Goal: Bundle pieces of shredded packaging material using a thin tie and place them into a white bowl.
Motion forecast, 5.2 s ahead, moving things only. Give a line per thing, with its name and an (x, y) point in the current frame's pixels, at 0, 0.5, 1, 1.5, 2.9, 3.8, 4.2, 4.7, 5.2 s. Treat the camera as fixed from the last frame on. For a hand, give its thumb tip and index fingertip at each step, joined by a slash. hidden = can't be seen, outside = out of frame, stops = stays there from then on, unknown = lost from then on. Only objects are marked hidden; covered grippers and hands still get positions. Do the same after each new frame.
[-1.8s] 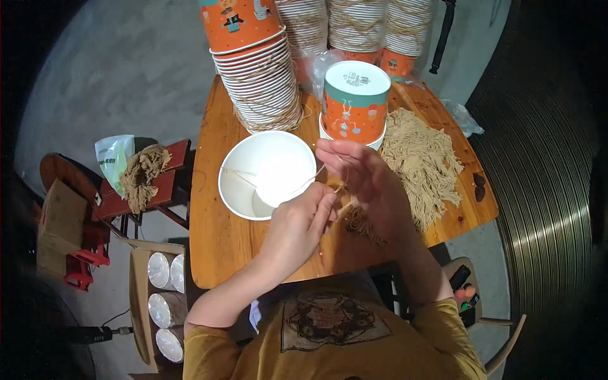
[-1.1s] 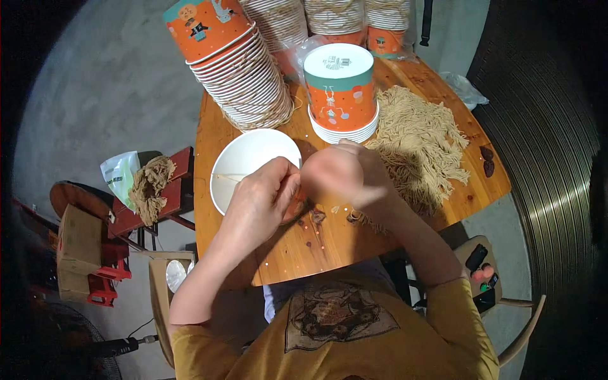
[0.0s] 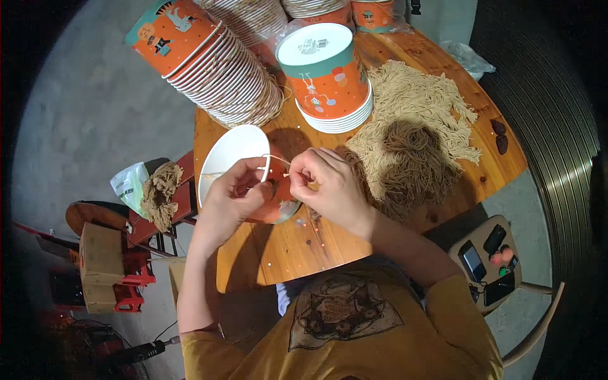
orange paper bucket with white interior: (247, 176) (240, 183) (243, 183) (255, 183) (262, 178) stops
thin beige twine piece: (286, 163) (265, 162) (273, 158) (305, 167) (295, 162) (298, 169) (302, 162) stops
left hand: (265, 187)/(268, 166) (245, 192)/(252, 171) (255, 188)/(264, 173) (283, 176)/(281, 178) (300, 161)/(305, 158) (297, 158)/(301, 160) (301, 167)/(303, 158) (303, 173)/(296, 149) (299, 173)/(294, 152)
right hand: (297, 179)/(301, 174) (272, 180)/(275, 176) (277, 180)/(278, 178) (322, 178)/(326, 173) (284, 158)/(282, 154) (306, 173)/(308, 163) (304, 161)/(310, 159) (309, 159)/(315, 153) (306, 169)/(317, 164)

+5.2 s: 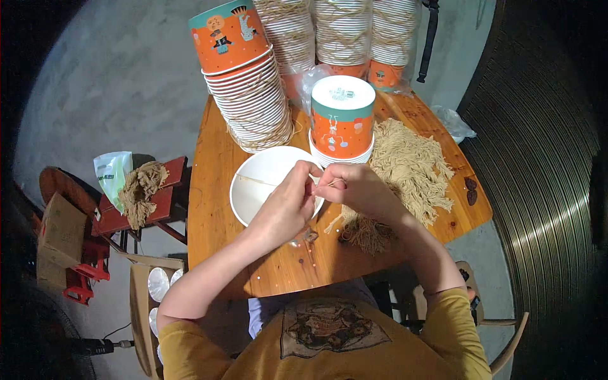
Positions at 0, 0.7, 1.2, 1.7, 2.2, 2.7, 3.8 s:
left hand: (313, 195)/(315, 176) (310, 195)/(307, 191) (319, 196)/(315, 192) (310, 194)/(310, 188) (317, 199)/(311, 198) (313, 195)/(308, 191) (314, 193)/(317, 191)

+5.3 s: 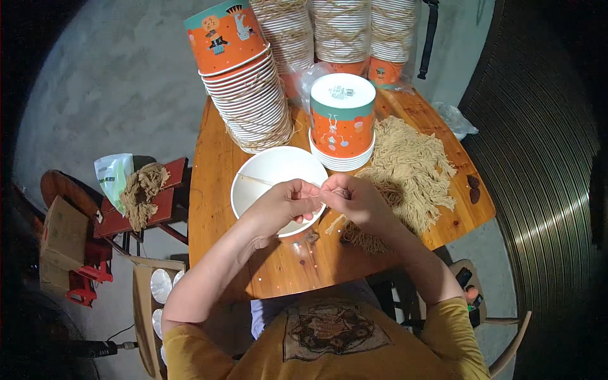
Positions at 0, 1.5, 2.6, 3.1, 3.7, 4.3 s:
left hand: (318, 202)/(320, 198) (313, 195)/(307, 196) (319, 195)/(313, 180) (321, 197)/(314, 181) (320, 196)/(315, 179) (318, 198)/(314, 191)
right hand: (323, 197)/(324, 198) (325, 197)/(326, 197) (332, 198)/(332, 189) (334, 199)/(336, 190) stops

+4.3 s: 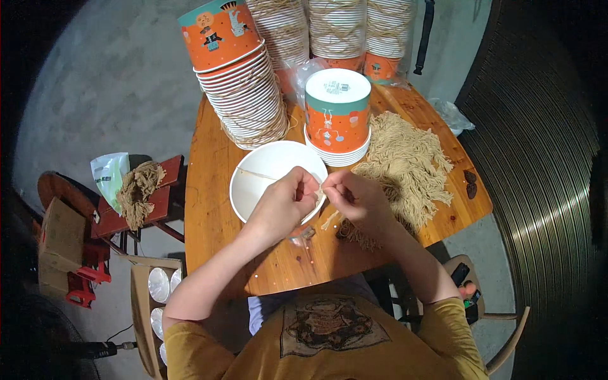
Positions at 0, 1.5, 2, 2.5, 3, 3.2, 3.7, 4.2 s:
orange paper bucket with white interior: (278, 186) (264, 189) (262, 188) (260, 197) (271, 200) (272, 201) (269, 203) (274, 201)
thin beige twine piece: (320, 191) (307, 191) (297, 191) (299, 197) (306, 203) (300, 206) (300, 211) (306, 220)
left hand: (313, 193)/(308, 187) (294, 200)/(294, 193) (305, 198)/(299, 198) (300, 213)/(294, 213) (314, 231)/(309, 214) (316, 237)/(313, 218) (315, 238)/(307, 226) (316, 241)/(306, 234)
right hand: (330, 191)/(330, 188) (320, 184)/(317, 185) (311, 176)/(305, 178) (306, 185)/(301, 186) (296, 181)/(290, 177) (288, 190)/(282, 186) (287, 191)/(280, 188) (290, 195)/(284, 194)

